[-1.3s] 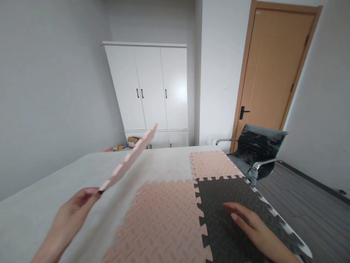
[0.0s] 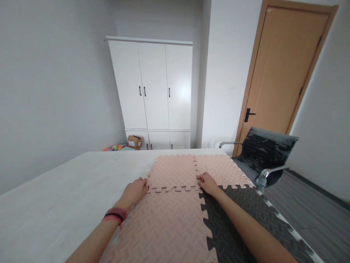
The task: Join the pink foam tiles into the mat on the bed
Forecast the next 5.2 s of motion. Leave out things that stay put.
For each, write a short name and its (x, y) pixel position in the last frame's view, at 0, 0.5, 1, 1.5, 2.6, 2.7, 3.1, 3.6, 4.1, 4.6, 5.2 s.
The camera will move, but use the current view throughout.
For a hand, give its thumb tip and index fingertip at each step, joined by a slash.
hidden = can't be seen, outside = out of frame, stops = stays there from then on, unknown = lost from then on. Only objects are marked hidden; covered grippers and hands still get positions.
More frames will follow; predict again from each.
left hand: (147, 186)/(145, 188) (152, 188)/(154, 188) (145, 198)/(154, 192) (149, 198)/(160, 192) (171, 200)/(181, 195) (170, 199)/(180, 195) (171, 201)/(179, 195) (170, 203)/(179, 194) (170, 201)/(178, 194) (170, 198)/(179, 192) (168, 200)/(179, 191)
right hand: (200, 181)/(197, 180) (200, 186)/(195, 182) (201, 196)/(193, 190) (199, 194)/(193, 188) (185, 197)/(187, 196) (186, 191)/(189, 192) (192, 186)/(195, 186) (192, 178)/(195, 175) (194, 170)/(194, 169) (192, 162)/(193, 161) (191, 159)/(191, 156)

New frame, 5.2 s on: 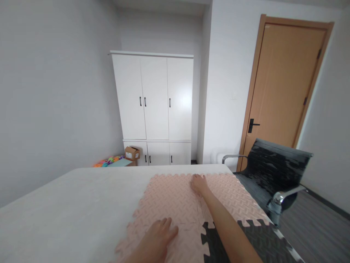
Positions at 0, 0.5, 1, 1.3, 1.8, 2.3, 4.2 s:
left hand: (162, 252)/(177, 236) (156, 231)/(167, 218) (138, 207)/(139, 200) (143, 206)/(144, 200) (144, 209)/(145, 202) (148, 199)/(145, 200) unknown
right hand: (193, 182)/(193, 178) (216, 185)/(215, 177) (259, 205)/(255, 201) (259, 206)/(255, 201) (258, 204)/(253, 200) (251, 200)/(249, 198) outside

